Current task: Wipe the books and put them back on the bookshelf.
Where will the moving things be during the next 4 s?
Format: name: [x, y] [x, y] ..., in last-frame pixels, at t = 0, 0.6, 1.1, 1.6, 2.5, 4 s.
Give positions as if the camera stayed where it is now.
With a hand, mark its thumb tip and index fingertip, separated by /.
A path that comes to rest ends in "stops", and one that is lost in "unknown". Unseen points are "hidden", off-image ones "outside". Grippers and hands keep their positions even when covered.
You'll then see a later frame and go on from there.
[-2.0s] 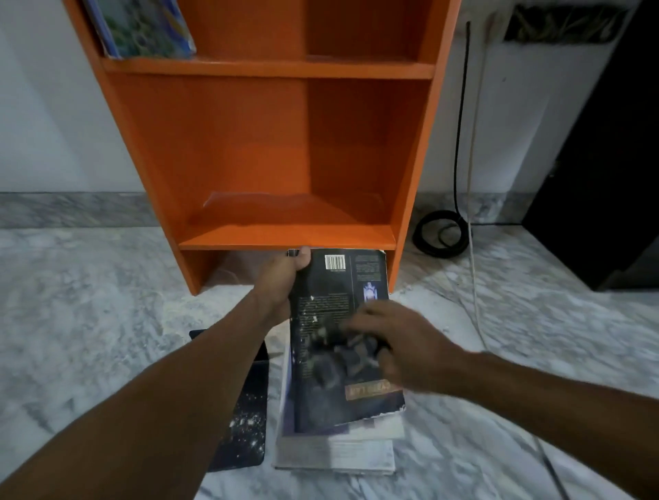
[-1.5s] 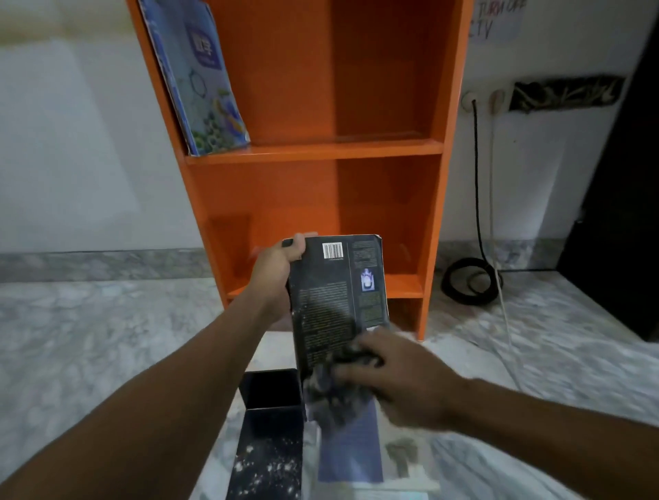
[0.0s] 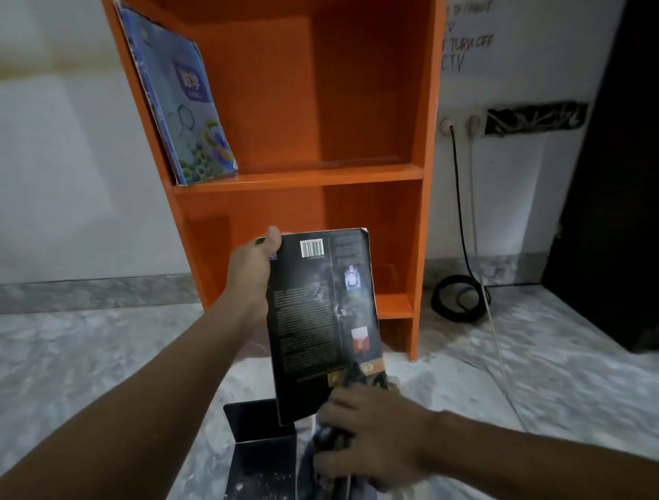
black Cyber Law book: [322, 322] [317, 318] [295, 305] [311, 301] [279, 292] [300, 276]
black and white checkered cloth: [335, 454] [325, 335] [320, 403] [336, 281] [374, 262] [297, 380]
left hand: [278, 227]/[294, 241] [277, 231]/[289, 236] [265, 225]/[272, 227] [279, 227]/[287, 243] [228, 240]/[244, 248] [250, 230]/[268, 236]
right hand: [343, 466]/[317, 458] [343, 341]/[330, 310] [347, 393]/[324, 373] [315, 307]/[323, 277] [362, 275]/[362, 251] [333, 380]/[300, 356]

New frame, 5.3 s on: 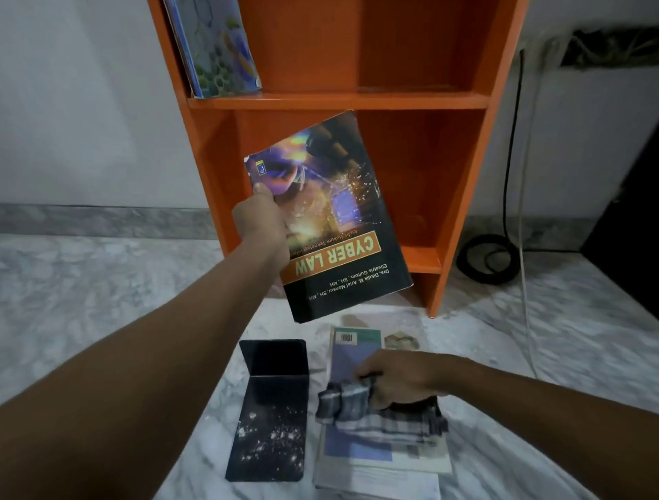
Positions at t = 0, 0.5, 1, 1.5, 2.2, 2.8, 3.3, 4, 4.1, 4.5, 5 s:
black Cyber Law book: [327, 219] [329, 233] [343, 200] [335, 181] [297, 63] [253, 48] [214, 57] [195, 60] [194, 60] [193, 55] [217, 61]
left hand: [258, 182]/[271, 199] [268, 210]/[272, 217] [289, 237]/[224, 191] [286, 203]/[285, 196] [215, 79]/[214, 69] [218, 43]/[207, 43] [206, 59]/[190, 43] [209, 61]/[184, 52] [207, 61]/[184, 52] [211, 67]/[180, 57] [192, 81]/[181, 88]
right hand: [372, 396]/[357, 400] [359, 322]/[360, 306] [378, 140]/[369, 133] [390, 127]/[434, 80] [304, 63]/[303, 61] [280, 41]/[278, 36] [257, 41]/[252, 38] [242, 45]/[241, 46] [238, 48]/[239, 47] [242, 63]/[242, 56] [242, 85]/[245, 77]

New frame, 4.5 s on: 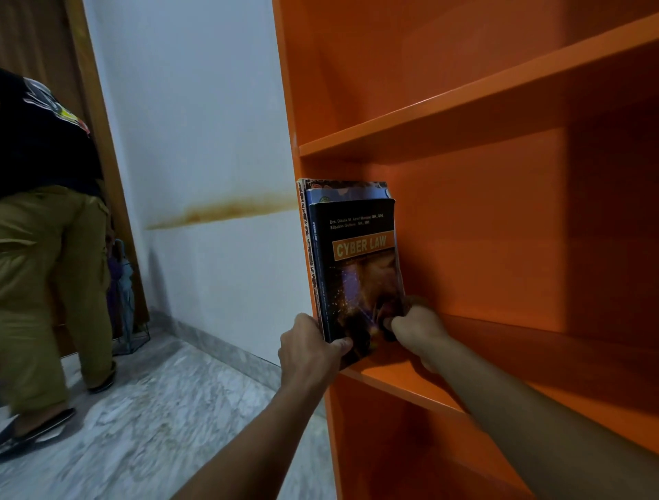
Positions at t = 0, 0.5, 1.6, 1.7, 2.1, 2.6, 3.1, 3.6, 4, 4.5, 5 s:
black Cyber Law book: [359, 278] [351, 291] stops
left hand: [352, 336]/[324, 327] [326, 360]/[315, 364] outside outside outside outside outside outside outside outside outside
right hand: [391, 320]/[393, 307] [379, 363]/[387, 347] unknown

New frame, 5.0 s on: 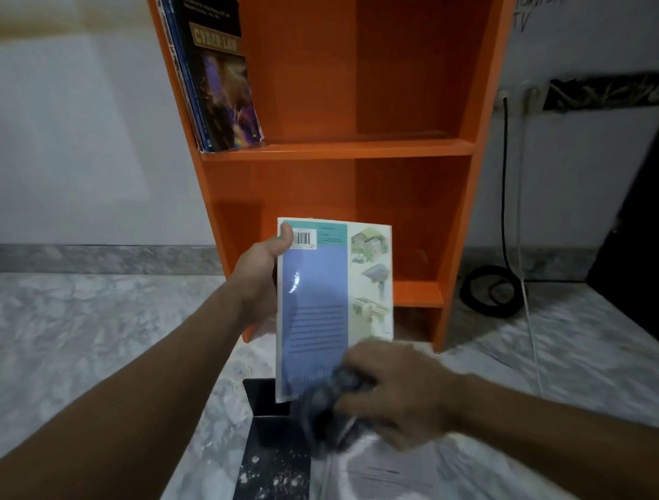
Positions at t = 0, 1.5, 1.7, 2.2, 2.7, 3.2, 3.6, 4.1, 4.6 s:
black and white checkered cloth: [333, 410] [351, 433] [357, 256] [399, 246] [409, 150] [396, 137] [361, 302] [319, 266] [323, 221]
blue and white kolam hias book: [334, 307] [335, 282] [321, 285] [342, 231] [359, 243] [358, 246] [332, 210] [347, 219] [355, 234]
left hand: [293, 227]/[313, 234] [282, 210]/[295, 200] [284, 211]/[293, 201] [296, 213]/[313, 234] [293, 219]/[307, 224] [295, 215]/[309, 219] [270, 201]/[281, 209] [291, 204]/[310, 209] [306, 207]/[323, 210]
right hand: [358, 422]/[344, 416] [380, 436]/[367, 432] [350, 271]/[342, 230] [369, 270]/[367, 245] [384, 185]/[384, 131] [401, 179]/[394, 144] [381, 310]/[371, 295] [344, 291]/[317, 273] [350, 248]/[334, 234]

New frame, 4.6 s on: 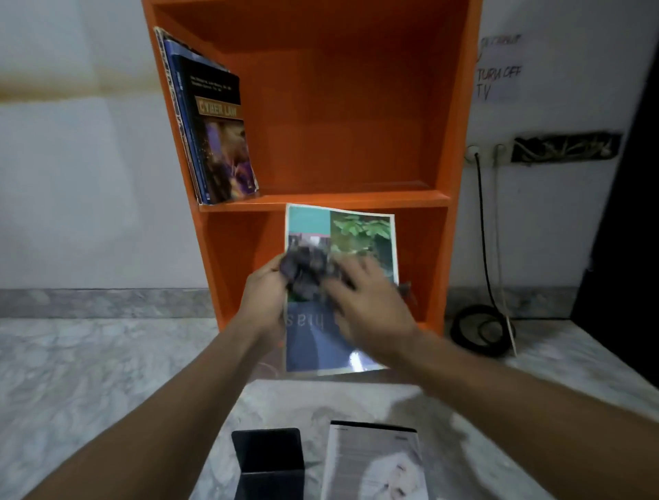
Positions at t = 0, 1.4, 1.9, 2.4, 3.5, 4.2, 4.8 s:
black and white checkered cloth: [312, 273] [370, 494] outside stops
blue and white kolam hias book: [340, 291] [343, 289] [331, 301] [321, 277] [295, 173] [243, 179] [201, 181]
left hand: [297, 257]/[313, 259] [288, 283]/[295, 296] [281, 297]/[285, 309] [277, 324]/[241, 334] [215, 191]/[213, 181] [221, 178]/[221, 178] [230, 178]/[212, 167]
right hand: [339, 296]/[323, 282] [350, 466]/[337, 461] [347, 440]/[361, 398] [369, 259]/[365, 255] [293, 177]/[299, 168] [280, 170]/[283, 164] [252, 171]/[254, 163]

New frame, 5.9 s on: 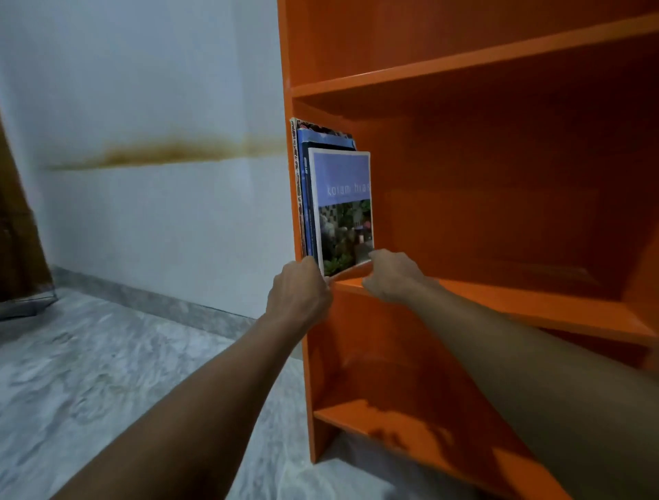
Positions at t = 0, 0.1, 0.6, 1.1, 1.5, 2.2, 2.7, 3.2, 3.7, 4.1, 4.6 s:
left hand: [329, 271]/[321, 281] [334, 285]/[326, 298] [419, 446]/[414, 435] outside outside outside outside outside [416, 480]/outside [416, 481]/outside [406, 459]/[418, 486]
right hand: [367, 277]/[370, 262] [373, 287]/[377, 270] outside/[487, 499] outside outside outside outside outside outside outside outside

